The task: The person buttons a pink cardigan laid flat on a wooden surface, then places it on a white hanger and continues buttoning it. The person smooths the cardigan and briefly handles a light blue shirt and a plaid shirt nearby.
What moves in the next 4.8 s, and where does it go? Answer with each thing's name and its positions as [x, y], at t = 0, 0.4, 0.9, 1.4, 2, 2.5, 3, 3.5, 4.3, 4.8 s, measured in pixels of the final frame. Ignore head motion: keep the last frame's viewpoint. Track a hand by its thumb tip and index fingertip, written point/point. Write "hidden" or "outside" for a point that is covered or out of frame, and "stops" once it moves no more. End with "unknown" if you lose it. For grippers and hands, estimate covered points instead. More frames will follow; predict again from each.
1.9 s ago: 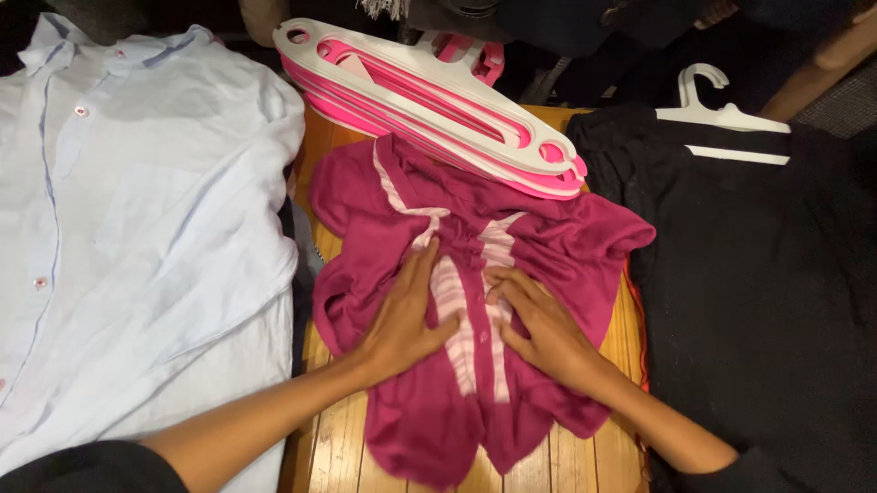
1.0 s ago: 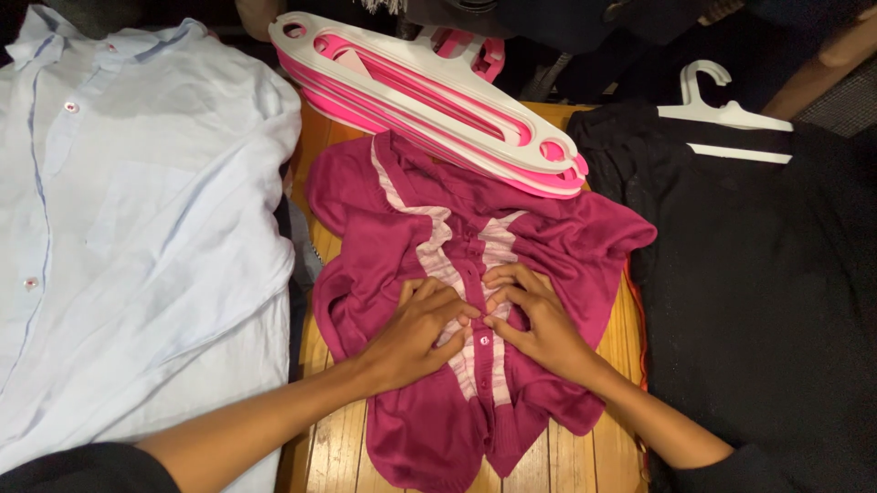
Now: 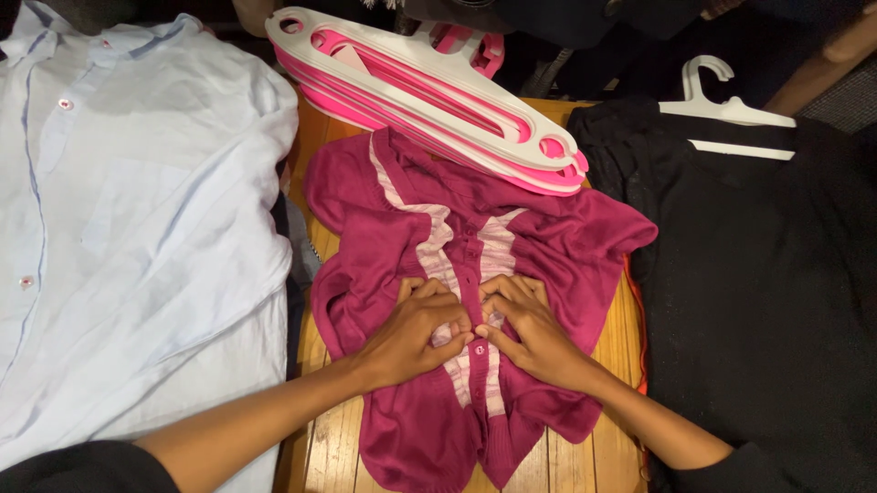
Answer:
left hand: [466, 342]/[457, 343] [466, 340]/[461, 341] [460, 333]/[468, 311] [461, 366]/[472, 280] [457, 344]/[465, 305] [462, 341]/[456, 331] [464, 342]/[457, 336] [464, 342]/[457, 339] [466, 341]/[461, 329] [464, 342]/[458, 337]
right hand: [475, 331]/[486, 328] [475, 333]/[485, 331] [470, 341]/[477, 332] [516, 386]/[480, 302] [512, 334]/[498, 318] [488, 340]/[487, 335] stops

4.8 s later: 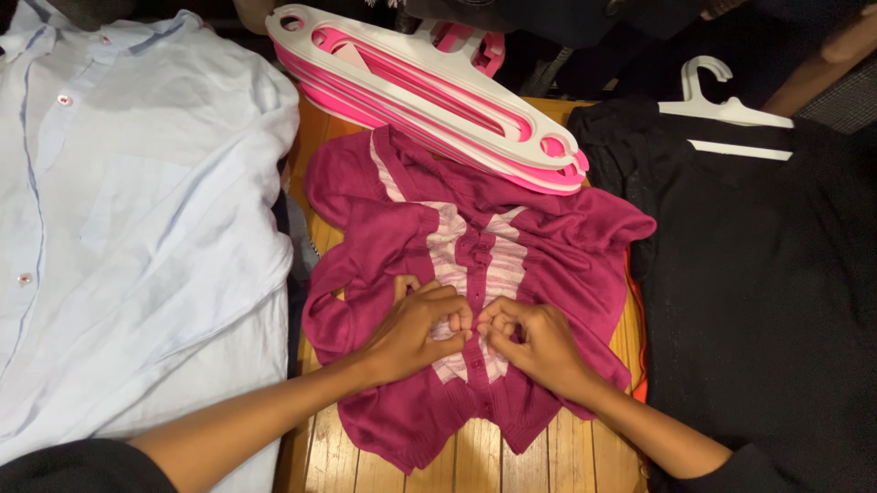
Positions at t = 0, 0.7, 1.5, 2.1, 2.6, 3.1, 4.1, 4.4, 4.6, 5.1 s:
pink cardigan with striped trim: [476, 286] [474, 286] [475, 287] [471, 270] stops
left hand: [463, 340]/[457, 335] [468, 339]/[457, 333] [466, 341]/[466, 320] [474, 349]/[454, 290] [433, 322]/[448, 318] [462, 330]/[462, 307] [468, 330]/[470, 320] [469, 332]/[466, 323] [466, 331]/[464, 324] [463, 336]/[456, 331]
right hand: [488, 332]/[481, 329] [487, 333]/[482, 333] [484, 336]/[480, 340] [487, 339]/[488, 308] [494, 314]/[482, 301] [486, 317]/[491, 315] [483, 326]/[489, 316] [480, 325]/[486, 318] [479, 324]/[485, 321] [477, 330]/[481, 325]

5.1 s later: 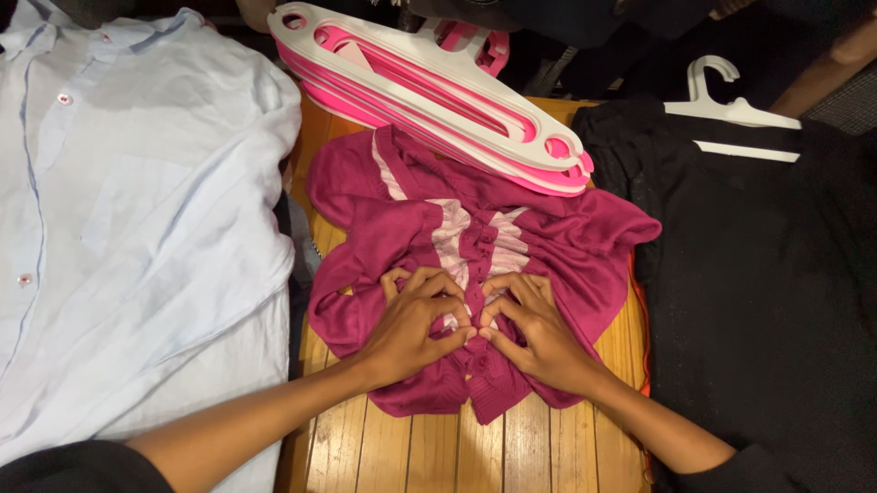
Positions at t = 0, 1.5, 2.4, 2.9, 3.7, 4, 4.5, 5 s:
left hand: [466, 338]/[459, 334] [477, 338]/[479, 317] [451, 321]/[479, 311] [462, 320]/[463, 319] [479, 347]/[472, 342] [477, 350]/[473, 345] [473, 345]/[469, 351] [480, 358]/[469, 349]
right hand: [480, 333]/[485, 327] [482, 334]/[490, 330] [502, 347]/[491, 322] [490, 334]/[501, 326] stops

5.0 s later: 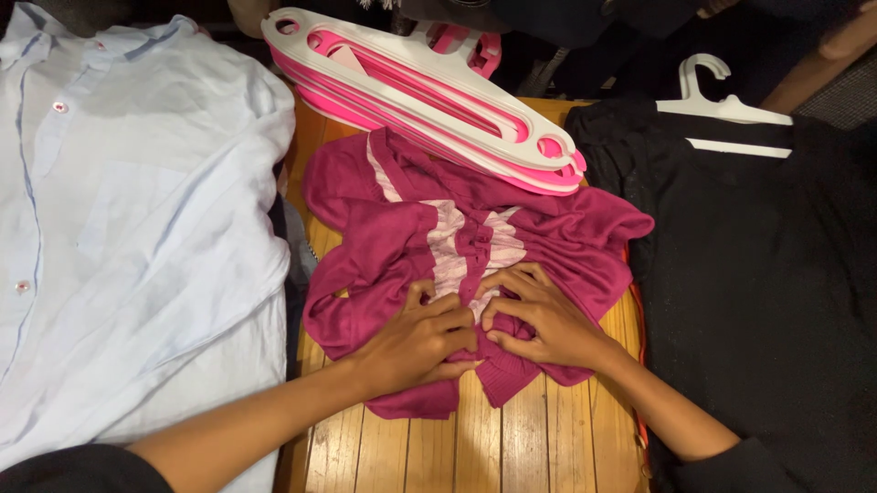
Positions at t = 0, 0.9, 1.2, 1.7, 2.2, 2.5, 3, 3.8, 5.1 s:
pink cardigan with striped trim: [473, 267] [471, 269] [472, 271] [476, 313] [475, 339] [475, 338] [464, 336] [468, 338] [475, 353]
left hand: [476, 357]/[465, 349] [470, 331]/[460, 332] [475, 335]/[463, 344] [495, 399]/[463, 405] [487, 450]/[456, 448] [441, 298]/[454, 284] [383, 280]/[395, 252] [382, 258]/[383, 254] [432, 443]/[426, 432]
right hand: [487, 335]/[487, 326] [484, 377]/[482, 324] [482, 355]/[486, 336] [494, 416]/[509, 409] [493, 377]/[488, 384] [520, 277]/[505, 263] [545, 271]/[540, 261] [607, 244]/[592, 242] [579, 379]/[592, 381]

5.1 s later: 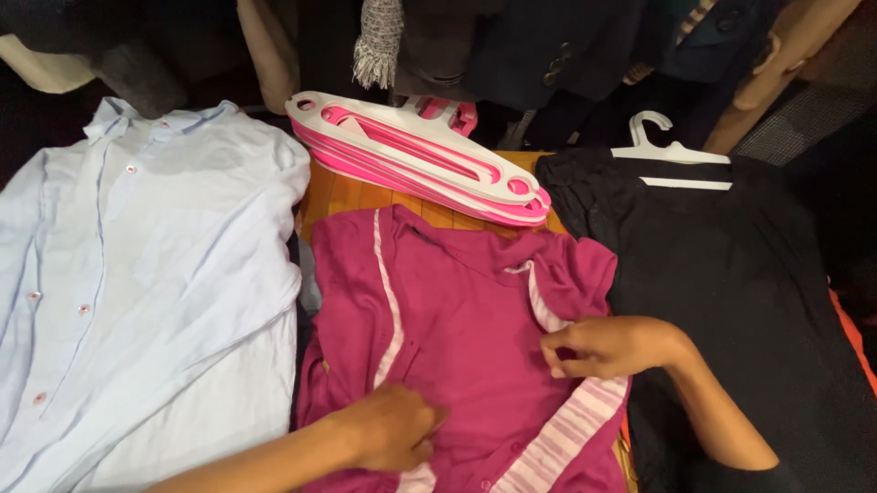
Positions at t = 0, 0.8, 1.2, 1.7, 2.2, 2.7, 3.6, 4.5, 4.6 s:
pink cardigan with striped trim: [463, 359] [462, 357] [458, 353] [456, 335] [456, 320] [449, 321] [448, 338] stops
white plastic hanger: [418, 138] [418, 138] [418, 138] [418, 138] [418, 138] [418, 138] [422, 138] [527, 242] [519, 245]
left hand: [427, 442]/[421, 433] [425, 333]/[422, 280] [392, 318]/[410, 275] [397, 301]/[381, 266] [373, 279]/[370, 258] [370, 269]/[358, 258] [370, 266]/[358, 259] [346, 210]/[344, 209] [353, 211]/[349, 207]
right hand: [553, 373]/[566, 375] [497, 321]/[485, 288] [499, 317]/[487, 284] [494, 317]/[484, 282] [494, 301]/[485, 279] [470, 170]/[466, 152] [466, 149]/[467, 137] [572, 245]/[562, 222] [562, 251]/[551, 225]

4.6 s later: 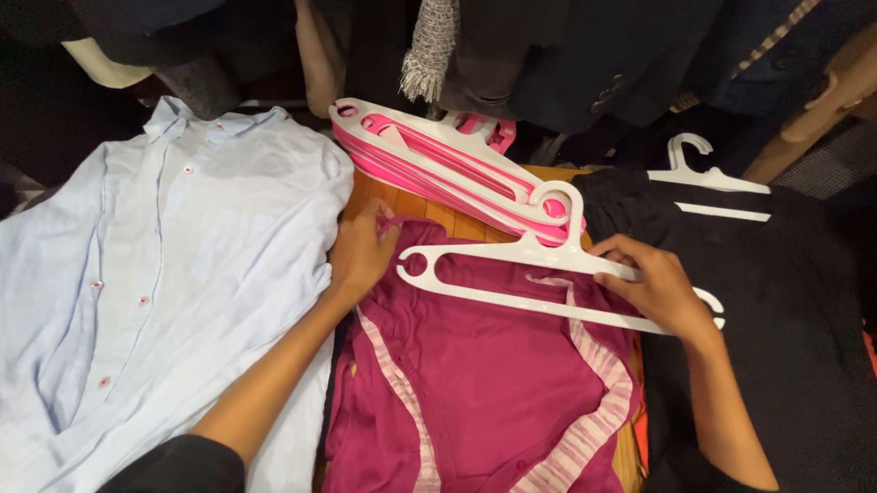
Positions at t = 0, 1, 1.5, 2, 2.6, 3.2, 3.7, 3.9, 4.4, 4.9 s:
pink cardigan with striped trim: [482, 363] [485, 355] [488, 356] [498, 349] [494, 352] [502, 367] [512, 358] [514, 357] [504, 329] [496, 338]
white plastic hanger: [556, 271] [523, 256] [518, 260] [511, 224] [525, 235] [526, 298] [521, 258] [520, 254] [501, 199] [508, 205]
left hand: [395, 226]/[390, 221] [457, 276]/[436, 266] [425, 245]/[408, 236] [407, 222]/[391, 223] [402, 217]/[391, 233] [416, 237]/[394, 248] [413, 229]/[389, 235] [412, 224]/[389, 228] [395, 199]/[373, 209] [404, 200]/[389, 200]
right hand: [599, 281]/[590, 254] [564, 268]/[565, 244] [564, 268]/[565, 244] [582, 296]/[579, 293] [574, 296]/[569, 293] [644, 274]/[644, 270] [694, 260]/[688, 255] [693, 264]/[697, 265] [644, 291]/[626, 282] [664, 236]/[655, 230]

